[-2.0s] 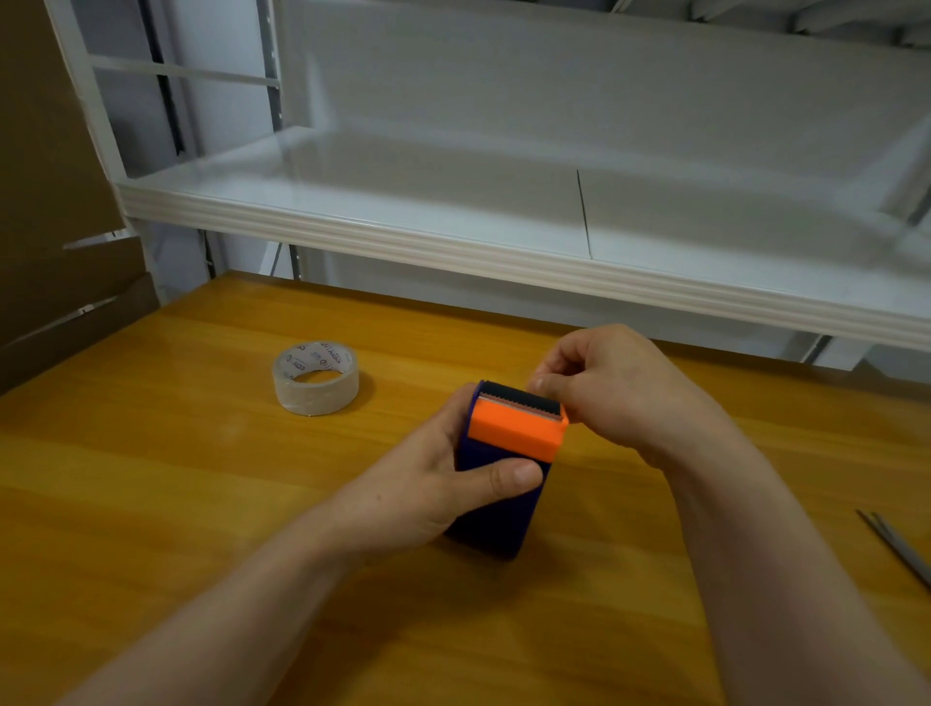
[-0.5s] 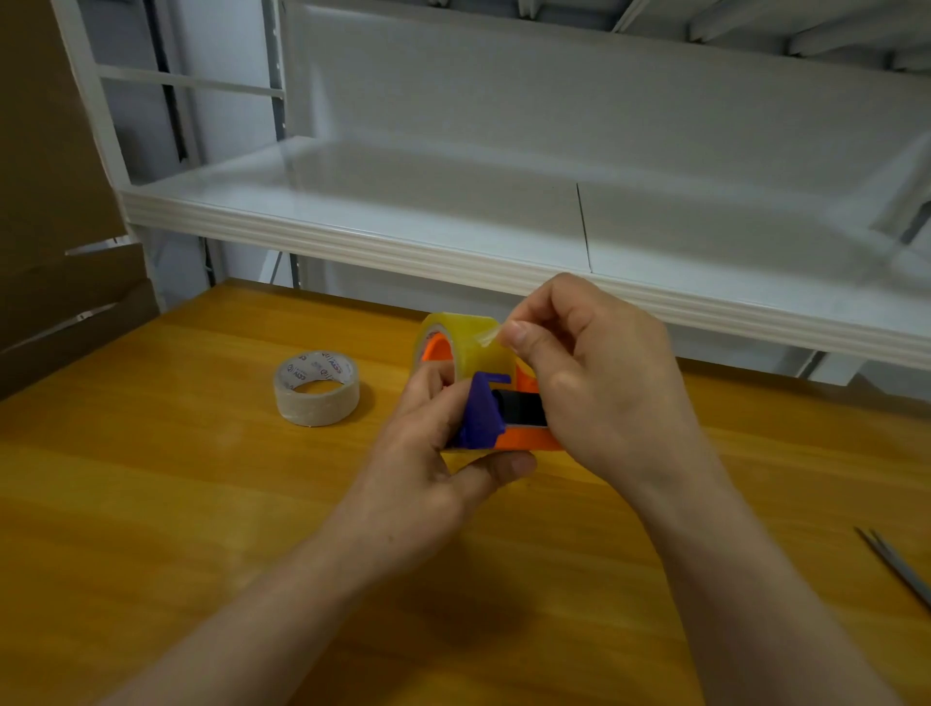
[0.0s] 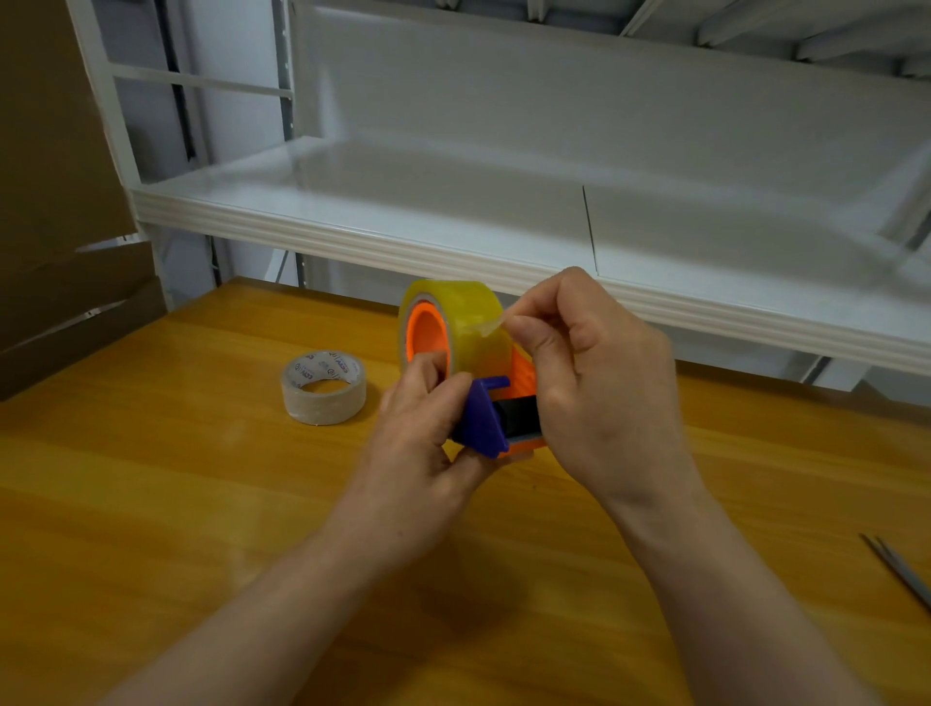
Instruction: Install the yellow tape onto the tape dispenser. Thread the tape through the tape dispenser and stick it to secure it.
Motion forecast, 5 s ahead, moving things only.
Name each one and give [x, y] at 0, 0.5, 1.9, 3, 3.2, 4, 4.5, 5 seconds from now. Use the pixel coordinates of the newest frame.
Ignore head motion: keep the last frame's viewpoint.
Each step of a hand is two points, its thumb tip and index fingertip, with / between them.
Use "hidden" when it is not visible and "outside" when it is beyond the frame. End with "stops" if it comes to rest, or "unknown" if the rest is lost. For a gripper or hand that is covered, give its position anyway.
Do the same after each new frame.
blue and orange tape dispenser: [492, 408] [495, 397] [510, 403] [508, 389] [507, 384] [510, 394] stops
yellow tape roll: [451, 326] [456, 324] [519, 336] [496, 331] [499, 328] [510, 335] [507, 337] [501, 332]
left hand: [524, 441]/[503, 410] [519, 430]/[513, 388] [522, 431]/[538, 393] [523, 429]/[522, 388] [514, 423]/[526, 383] [522, 417]/[534, 382] stops
right hand: [524, 311]/[521, 323] [522, 317]/[515, 324] [561, 325]/[554, 332] [576, 287]/[568, 301] [571, 290]/[564, 300] [603, 321]/[579, 325] [563, 349]/[549, 295] [586, 333]/[577, 343]

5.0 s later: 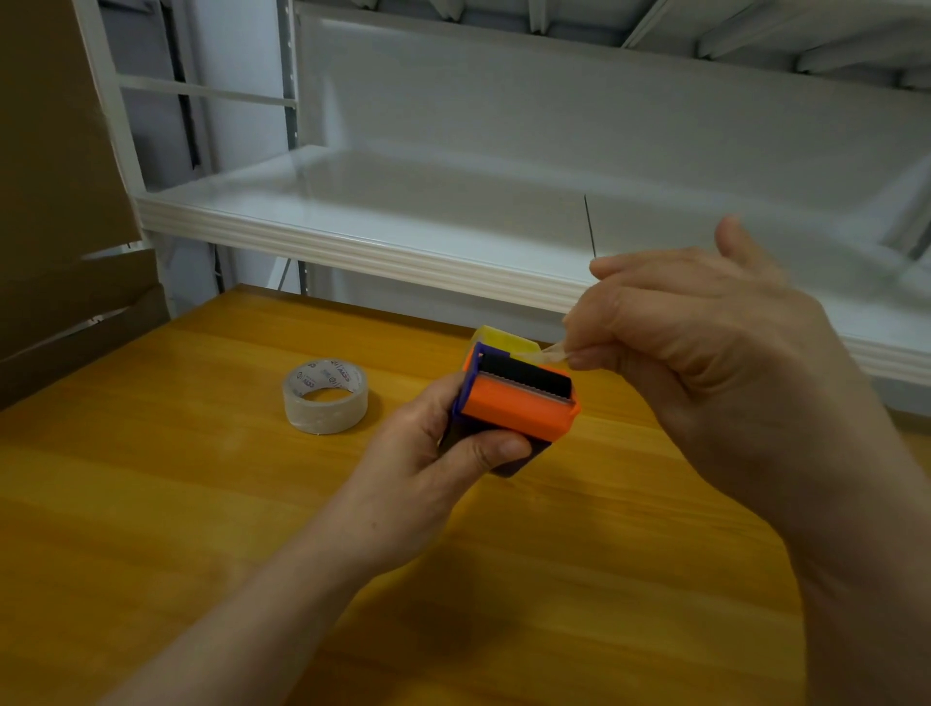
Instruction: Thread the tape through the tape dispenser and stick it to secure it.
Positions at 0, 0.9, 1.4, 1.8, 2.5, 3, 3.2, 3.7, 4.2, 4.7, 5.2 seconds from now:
blue and orange tape dispenser: [514, 405] [518, 406] [515, 406] [509, 409] [495, 406] [483, 402] [474, 403] [449, 384] [444, 384] stops
yellow tape roll: [505, 344] [499, 347] [481, 342] [468, 344] [458, 341] [448, 334] [432, 330] [382, 301] [374, 294] [360, 283] [358, 280]
left hand: [529, 431]/[540, 391] [536, 444]/[549, 403] [533, 444]/[532, 408] [528, 446]/[515, 407] [517, 449]/[511, 390] [506, 434]/[503, 379] [483, 427]/[478, 388] [442, 403]/[427, 385] [440, 397]/[426, 382] [431, 391]/[424, 372] [428, 393]/[425, 369]
right hand: [590, 346]/[582, 356] [581, 364]/[563, 376] [567, 365]/[555, 371] [553, 364]/[549, 373] [550, 363]/[535, 375] [531, 360]/[532, 364] [535, 381]/[525, 372] [526, 361]/[508, 364] [491, 382]/[478, 381] [502, 374]/[496, 382] [510, 373]/[495, 372]

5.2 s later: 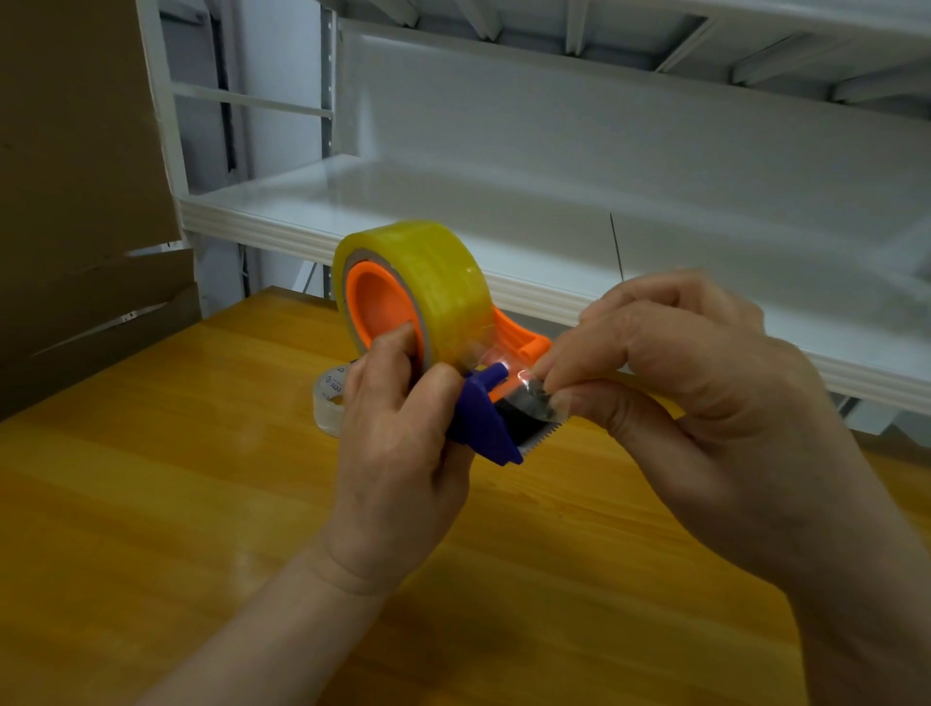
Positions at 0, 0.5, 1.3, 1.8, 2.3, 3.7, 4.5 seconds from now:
blue and orange tape dispenser: [480, 393] [487, 394] [488, 389] [489, 380] [487, 382] [479, 376] [453, 393]
yellow tape roll: [412, 294] [417, 300] [424, 301] [454, 308] [452, 308] [452, 327] [411, 387]
left hand: [466, 406]/[466, 382] [471, 408]/[469, 389] [475, 408]/[469, 383] [510, 417]/[513, 365] [504, 412]/[502, 364] [518, 409]/[437, 291] [488, 394]/[414, 290]
right hand: [562, 393]/[547, 391] [580, 395]/[561, 400] [575, 388]/[561, 399] [592, 357]/[573, 383] [588, 354]/[572, 369] [569, 326]/[547, 335] [505, 401]/[487, 302]

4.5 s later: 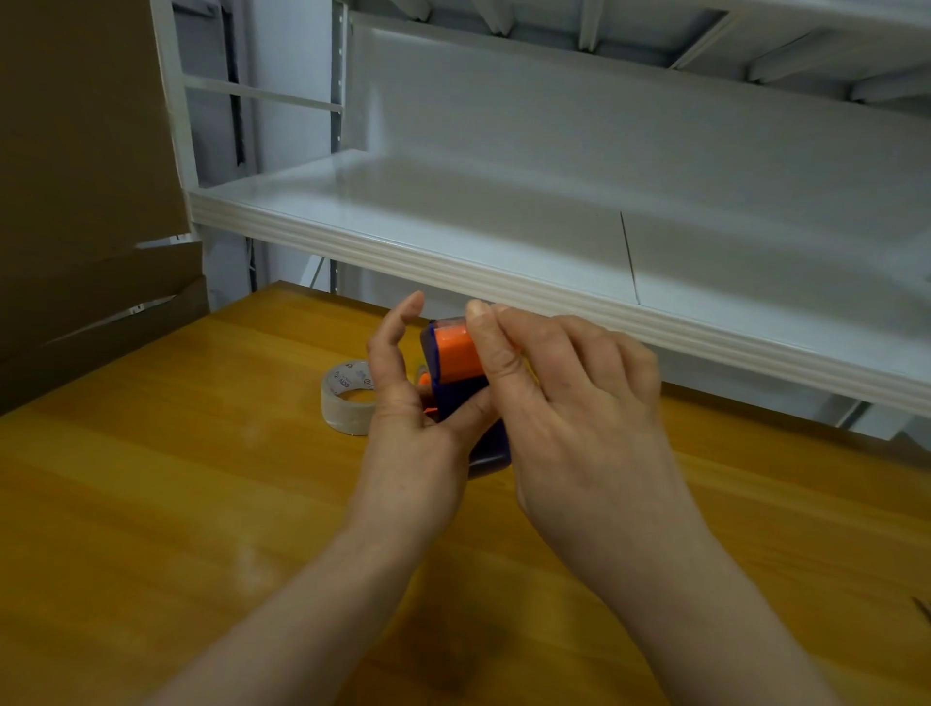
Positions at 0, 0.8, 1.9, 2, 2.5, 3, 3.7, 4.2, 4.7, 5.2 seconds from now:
blue and orange tape dispenser: [465, 390] [465, 394] [479, 392] [483, 395] [503, 403] [494, 385] [502, 385] [532, 378] [531, 401] [531, 408]
left hand: [501, 392]/[428, 285] [496, 390]/[428, 290] [505, 379]/[456, 291] [510, 380]/[455, 297] [509, 391]/[465, 311] [504, 387]/[444, 304] [514, 405]/[450, 307] [529, 393]/[472, 305] [449, 341]/[428, 325] [461, 356]/[458, 353]
right hand: [520, 400]/[503, 298] [504, 412]/[496, 312] [492, 398]/[479, 307] [495, 388]/[482, 309] [458, 473]/[489, 320] [453, 460]/[510, 304] [468, 480]/[525, 302] [521, 466]/[535, 301] [533, 495]/[522, 347] [540, 500]/[517, 353]

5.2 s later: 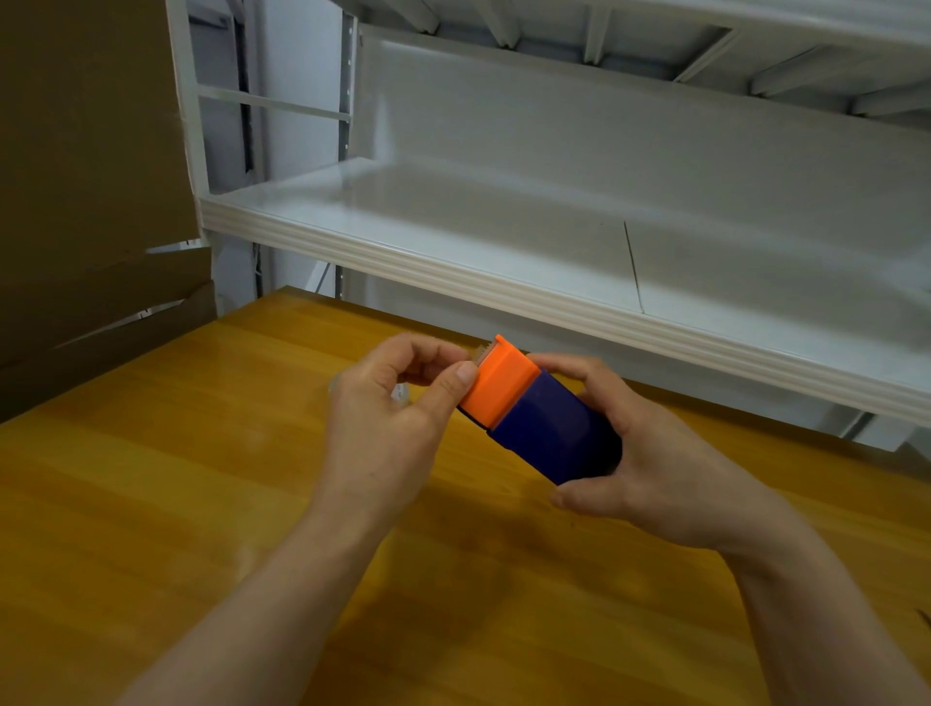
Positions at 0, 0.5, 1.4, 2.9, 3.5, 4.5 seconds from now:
blue and orange tape dispenser: [538, 415] [531, 426] [524, 437] [537, 432] [549, 439] [538, 474]
left hand: [469, 363]/[467, 360] [439, 354]/[444, 365] [433, 361]/[424, 367] [449, 384]/[444, 397] [491, 398]/[468, 438] [465, 388]/[441, 457]
right hand: [546, 507]/[525, 360] [541, 518]/[512, 369] [526, 529]/[497, 369] [523, 494]/[540, 392] [540, 478]/[545, 389] [545, 464]/[533, 450]

